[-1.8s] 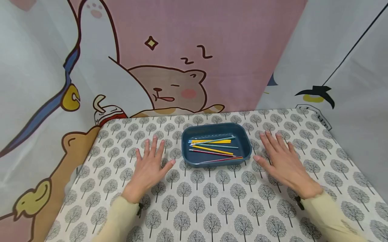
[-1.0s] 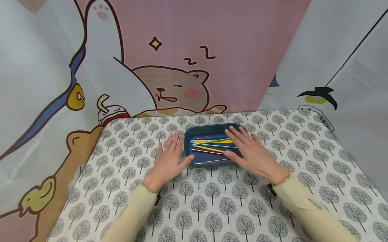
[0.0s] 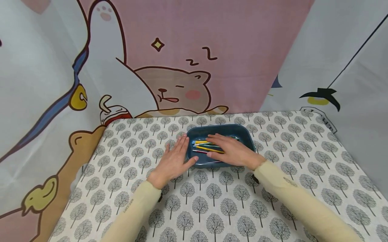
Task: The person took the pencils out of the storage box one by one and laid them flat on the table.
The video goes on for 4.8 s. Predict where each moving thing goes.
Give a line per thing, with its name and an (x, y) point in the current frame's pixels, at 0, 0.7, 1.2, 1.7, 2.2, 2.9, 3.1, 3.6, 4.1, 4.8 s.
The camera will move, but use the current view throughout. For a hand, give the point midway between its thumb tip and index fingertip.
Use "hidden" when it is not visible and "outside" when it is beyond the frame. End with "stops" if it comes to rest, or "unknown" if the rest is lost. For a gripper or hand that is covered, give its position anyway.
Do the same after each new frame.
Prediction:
red paintbrush: hidden hidden hidden (219, 160) (220, 159) (220, 156) (222, 153) (225, 146) (236, 143) (262, 145)
right hand: (211, 147) (210, 158) (212, 161) (214, 163) (215, 162) (215, 159) (216, 156) (219, 149) (230, 145) (257, 146)

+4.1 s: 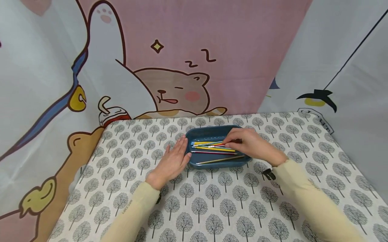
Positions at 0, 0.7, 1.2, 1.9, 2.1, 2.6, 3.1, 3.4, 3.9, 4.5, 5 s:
red paintbrush: (235, 143) (260, 145) (275, 146) (283, 149) (284, 150) (281, 153) (280, 155) stops
right hand: (229, 146) (256, 146) (269, 148) (278, 150) (278, 150) (274, 153) (271, 155) (271, 156) (271, 156) (272, 155) (273, 147)

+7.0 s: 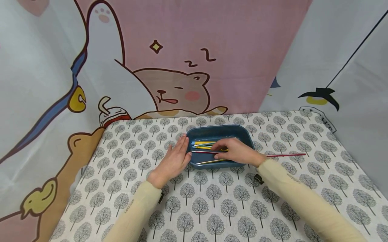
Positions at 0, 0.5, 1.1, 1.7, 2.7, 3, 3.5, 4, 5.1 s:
yellow paintbrush: (221, 160) (221, 160) (221, 160) (221, 160) (221, 157) (220, 153) (222, 147) (226, 143) (243, 145)
right hand: (217, 153) (217, 158) (217, 160) (218, 161) (218, 158) (218, 154) (220, 147) (224, 146) (242, 146)

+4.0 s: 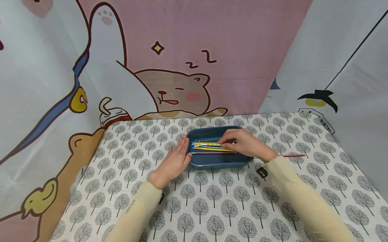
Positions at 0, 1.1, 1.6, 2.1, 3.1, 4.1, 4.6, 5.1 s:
yellow paintbrush: (227, 144) (243, 146) (257, 148) (270, 151) (281, 156) (282, 160) stops
right hand: (224, 146) (242, 147) (256, 149) (270, 154) (282, 158) (281, 161) stops

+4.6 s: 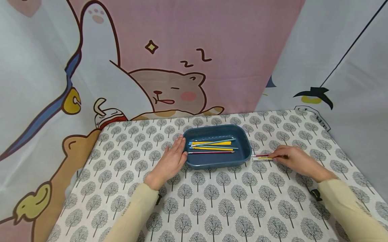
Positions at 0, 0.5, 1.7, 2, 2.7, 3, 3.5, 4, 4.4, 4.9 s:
right hand: (276, 159) (276, 160) (276, 161) (276, 161) (279, 159) (276, 153) (258, 147) (233, 144) (216, 143) (204, 145)

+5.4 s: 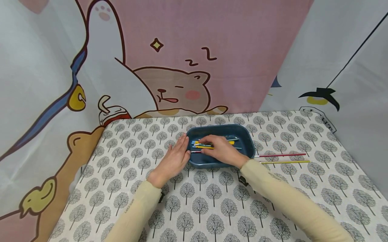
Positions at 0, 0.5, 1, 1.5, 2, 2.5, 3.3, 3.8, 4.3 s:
red paintbrush: (215, 152) (215, 152) (215, 152) (215, 152) (215, 154) (215, 155) (216, 153) (218, 148) (221, 143)
right hand: (204, 147) (204, 149) (204, 151) (205, 153) (206, 155) (206, 156) (206, 154) (207, 149) (212, 144)

